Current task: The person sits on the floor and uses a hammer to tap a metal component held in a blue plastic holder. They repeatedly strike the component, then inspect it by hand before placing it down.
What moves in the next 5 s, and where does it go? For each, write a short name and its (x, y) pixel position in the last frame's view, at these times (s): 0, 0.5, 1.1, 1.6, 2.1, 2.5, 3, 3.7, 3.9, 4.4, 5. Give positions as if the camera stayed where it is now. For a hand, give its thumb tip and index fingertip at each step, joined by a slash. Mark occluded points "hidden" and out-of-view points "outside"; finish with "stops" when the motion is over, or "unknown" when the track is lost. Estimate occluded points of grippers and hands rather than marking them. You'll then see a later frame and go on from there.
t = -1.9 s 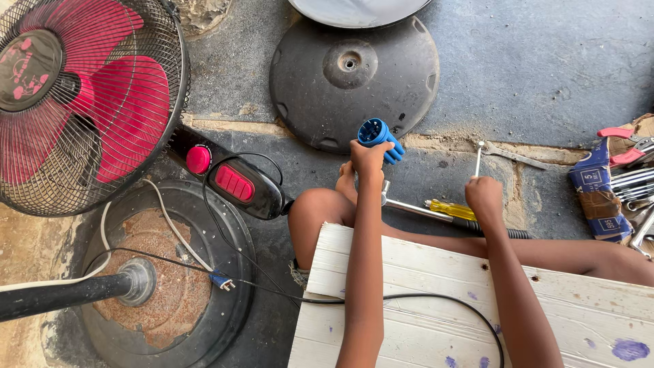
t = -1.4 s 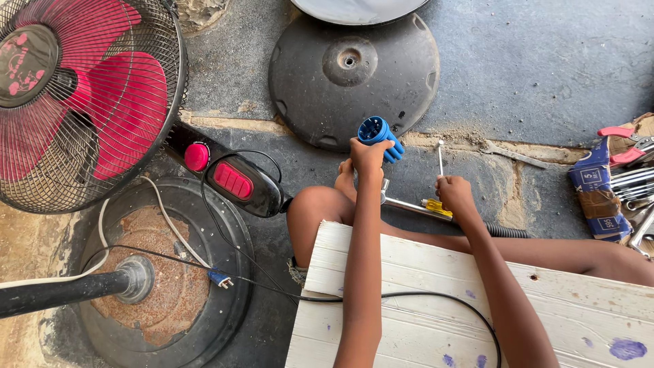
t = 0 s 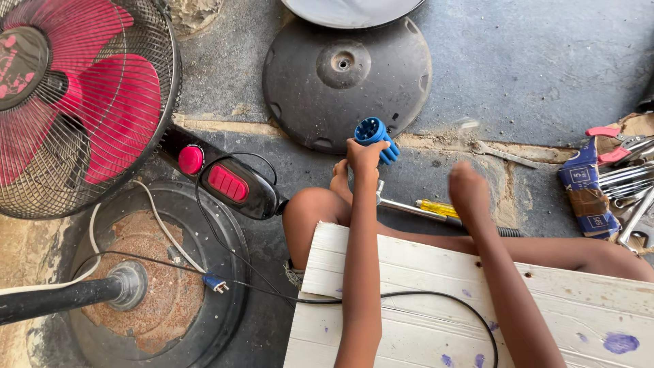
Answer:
blue ribbed plastic holder: (375, 137) (388, 144) (384, 146) (382, 143) (388, 150) stops
small thin metal hammer: (465, 149) (441, 158) (491, 134) (450, 150) (467, 159) (467, 157) (513, 124) (449, 159) (551, 118) (568, 130) (462, 159)
left hand: (387, 144)/(364, 141) (398, 163)/(376, 136) (396, 166)/(368, 141) (409, 152)/(371, 127) (385, 124)/(369, 128) (382, 123)/(369, 127) (379, 126)/(371, 131) stops
right hand: (460, 168)/(463, 180) (451, 169)/(457, 180) (464, 166)/(461, 181) (453, 167)/(454, 182) (465, 162)/(465, 178) (465, 165)/(462, 181) (501, 157)/(495, 170) (459, 165)/(457, 183) (528, 156)/(513, 174) (531, 162)/(523, 178) (468, 164)/(469, 176)

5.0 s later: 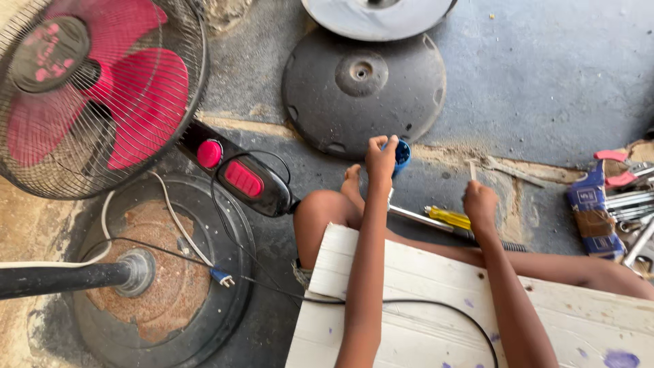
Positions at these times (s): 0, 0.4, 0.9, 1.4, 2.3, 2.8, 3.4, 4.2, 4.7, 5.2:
small thin metal hammer: (473, 172) (468, 171) (488, 170) (488, 156) (491, 157) (645, 178) (628, 171) (637, 178) (623, 183) (565, 151)
left hand: (395, 136)/(387, 140) (397, 138)/(389, 142) (400, 139)/(389, 142) (402, 139)/(386, 140) (453, 158)/(447, 151) (547, 220)/(521, 179) (592, 194)/(573, 179) (535, 213)/(522, 184) (542, 219)/(527, 174) (476, 172)/(433, 149)
right hand: (479, 177)/(479, 189) (469, 181)/(468, 199) (489, 171)/(482, 188) (485, 170)/(481, 185) (492, 176)/(486, 195) (625, 188)/(614, 199) (623, 180)/(609, 193) (637, 185)/(620, 197) (623, 187)/(606, 197) (550, 166)/(526, 163)

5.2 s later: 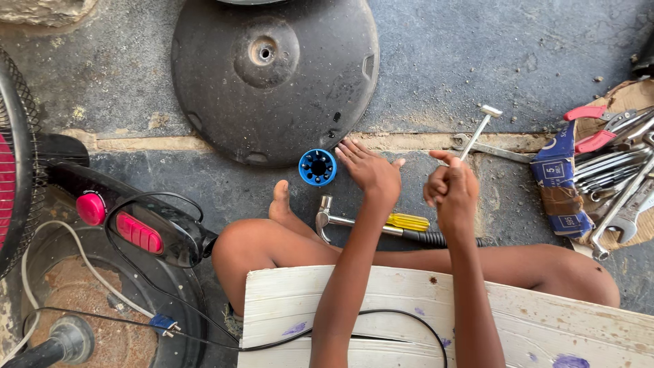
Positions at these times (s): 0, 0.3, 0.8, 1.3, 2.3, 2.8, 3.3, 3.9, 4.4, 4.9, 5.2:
small thin metal hammer: (473, 139) (454, 133) (425, 150) (407, 138) (480, 158) (379, 149) (367, 149) (435, 129) (409, 145) (373, 161) (437, 134)
left hand: (400, 156)/(352, 136) (432, 189)/(429, 148) (364, 239)/(356, 199) (342, 222)/(328, 194) (340, 223)/(327, 204) (340, 219)/(327, 202) (340, 217)/(329, 198) (344, 219)/(331, 199) (352, 217)/(338, 198) stops
right hand: (459, 159)/(435, 156) (452, 152)/(432, 166) (419, 159)/(412, 156) (399, 160)/(392, 162) (424, 159)/(412, 169) (382, 162)/(374, 170) (383, 159)/(376, 174) (409, 164)/(402, 173) (400, 163)/(395, 179) (388, 161)/(385, 183) (425, 156)/(414, 170)

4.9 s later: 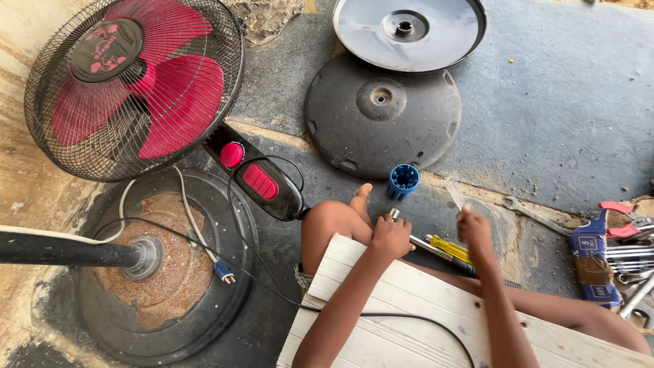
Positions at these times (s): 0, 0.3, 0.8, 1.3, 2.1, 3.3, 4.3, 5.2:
small thin metal hammer: (457, 198) (530, 182) (463, 185) (458, 182) (446, 186) (469, 178) (464, 186) (459, 175)
right hand: (470, 202)/(463, 219) (516, 197)/(500, 209) (487, 197)/(479, 212) (470, 187)/(463, 209) (460, 192)/(455, 211) (472, 196)/(460, 213) (467, 196)/(463, 210) (464, 192)/(463, 206)

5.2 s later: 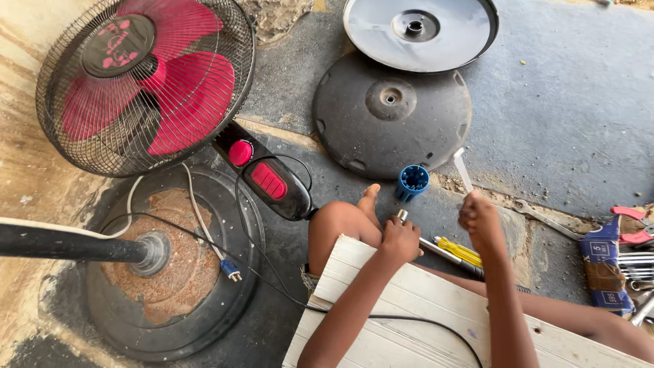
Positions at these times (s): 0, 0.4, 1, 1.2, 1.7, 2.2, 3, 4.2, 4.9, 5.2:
small thin metal hammer: (465, 176) (448, 180) (508, 175) (458, 184) (514, 176) (634, 209) (589, 201) (608, 211) (563, 211) (583, 215)
left hand: (419, 252)/(411, 229) (420, 253)/(412, 230) (420, 253)/(412, 230) (422, 252)/(412, 230) (416, 250)/(408, 229) (416, 250)/(407, 227) (420, 250)/(411, 227) (424, 252)/(415, 227) (416, 238)/(420, 223) (415, 239)/(417, 229)
right hand: (470, 193)/(469, 207) (460, 194)/(459, 207) (494, 192)/(484, 202) (462, 199)/(457, 208) (510, 201)/(498, 210) (587, 225)/(570, 229) (591, 224)/(573, 231) (561, 224)/(556, 229) (556, 220)/(547, 234) (550, 232)/(548, 236)

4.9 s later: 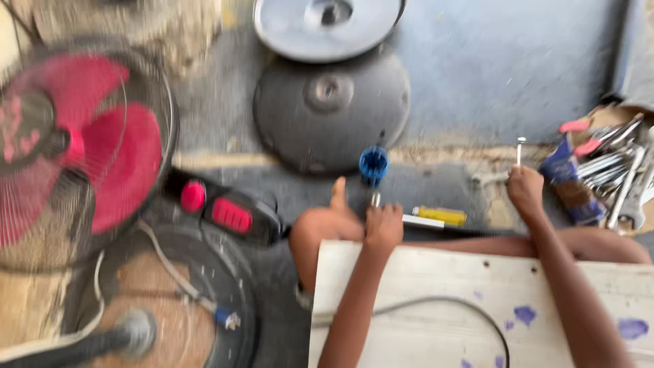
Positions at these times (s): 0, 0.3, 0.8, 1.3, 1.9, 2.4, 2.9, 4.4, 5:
small thin metal hammer: (519, 156) (537, 156) (519, 156) (527, 183) (570, 154) (543, 156) (534, 147) (535, 153) (572, 163)
left hand: (394, 219)/(393, 203) (393, 220)/(393, 210) (399, 231)/(393, 212) (403, 235)/(393, 211) (403, 230)/(396, 216) (404, 230)/(398, 218) (399, 225)/(394, 211) (407, 233)/(397, 213) (408, 234)/(396, 214)
right hand: (515, 167)/(510, 182) (513, 179)/(512, 183) (512, 178)/(510, 184) (524, 181)/(508, 186) (547, 170)/(529, 184) (532, 170)/(521, 188) (530, 167)/(520, 183) (521, 168)/(513, 179) (541, 180)/(531, 188)

